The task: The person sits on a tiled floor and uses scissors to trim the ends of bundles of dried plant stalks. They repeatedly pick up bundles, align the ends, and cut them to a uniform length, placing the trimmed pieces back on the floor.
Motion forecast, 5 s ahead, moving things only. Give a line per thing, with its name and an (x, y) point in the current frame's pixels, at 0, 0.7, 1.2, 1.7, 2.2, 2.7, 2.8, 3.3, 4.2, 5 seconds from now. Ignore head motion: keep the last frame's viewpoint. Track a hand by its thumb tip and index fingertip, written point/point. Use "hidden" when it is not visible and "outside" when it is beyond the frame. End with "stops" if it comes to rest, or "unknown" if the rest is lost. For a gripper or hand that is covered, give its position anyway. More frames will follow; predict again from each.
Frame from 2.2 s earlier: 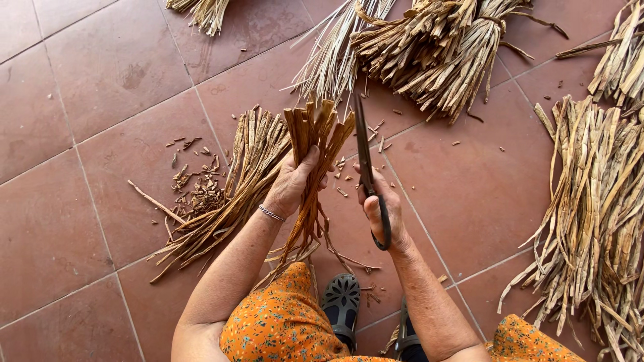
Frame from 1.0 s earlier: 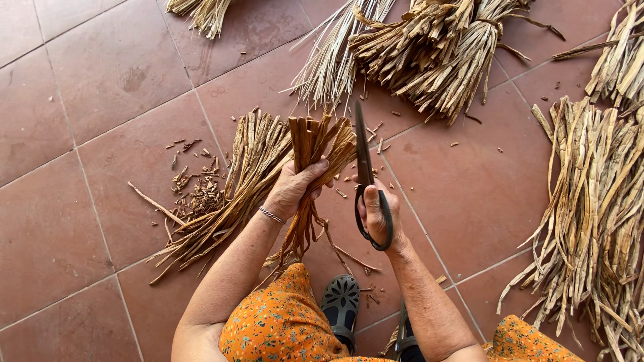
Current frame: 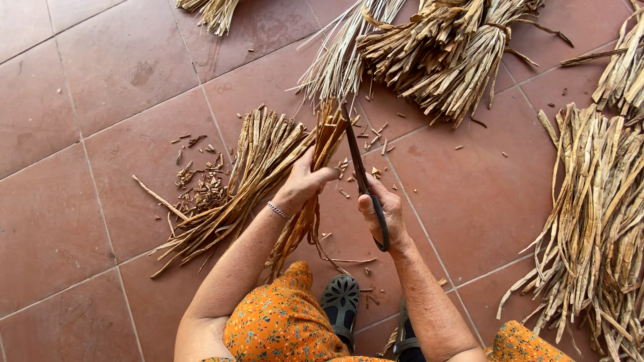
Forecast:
left hand: (337, 168)/(330, 149) (331, 164)/(330, 147) (331, 164)/(326, 145) (331, 165)/(335, 161) (328, 164)/(329, 167) (317, 163)/(333, 167) (316, 163)/(332, 167) (319, 166)/(336, 171) (328, 165)/(327, 154) (331, 166)/(334, 163)
right hand: (360, 197)/(359, 172) (380, 188)/(358, 166) (367, 189)/(357, 169) (368, 184)/(358, 175) (346, 202)/(352, 165) (337, 209)/(361, 163) (337, 210)/(362, 163) (340, 210)/(362, 163) (354, 199)/(361, 166) (359, 194)/(361, 169)

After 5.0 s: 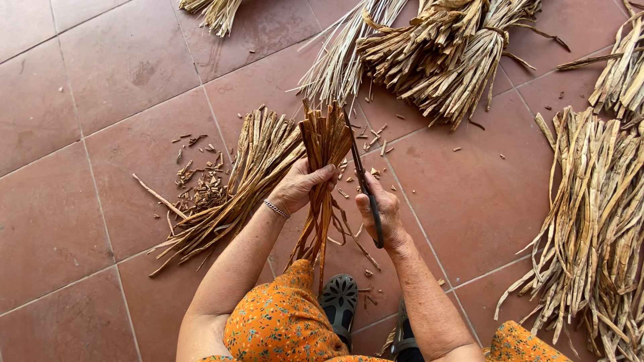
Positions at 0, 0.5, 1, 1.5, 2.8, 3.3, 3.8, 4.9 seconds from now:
black-handled scissors: (361, 178) (361, 178) (359, 181) (355, 184) (353, 180) (352, 180) (356, 176) (375, 201)
left hand: (331, 166)/(334, 164) (330, 164)/(332, 168) (325, 157)/(324, 160) (325, 157)/(323, 158) (325, 158)/(324, 154) (324, 162)/(318, 150) (325, 158)/(323, 155) (331, 161)/(331, 150)
right hand: (359, 194)/(361, 170) (364, 198)/(358, 167) (365, 198)/(354, 169) (357, 199)/(351, 177) (346, 201)/(357, 162) (342, 194)/(353, 166) (353, 186)/(351, 165) (372, 219)/(379, 199)

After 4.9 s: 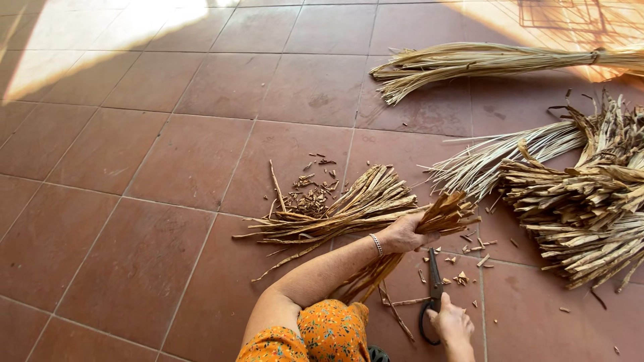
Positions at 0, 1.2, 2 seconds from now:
bundle of brown dried stalks: (406, 243) (409, 251) (466, 206)
left hand: (437, 237)/(441, 228) (446, 258)/(451, 240) (511, 175)/(506, 183)
right hand: (427, 309)/(444, 296) (468, 208)/(452, 177) (447, 232)/(494, 164)

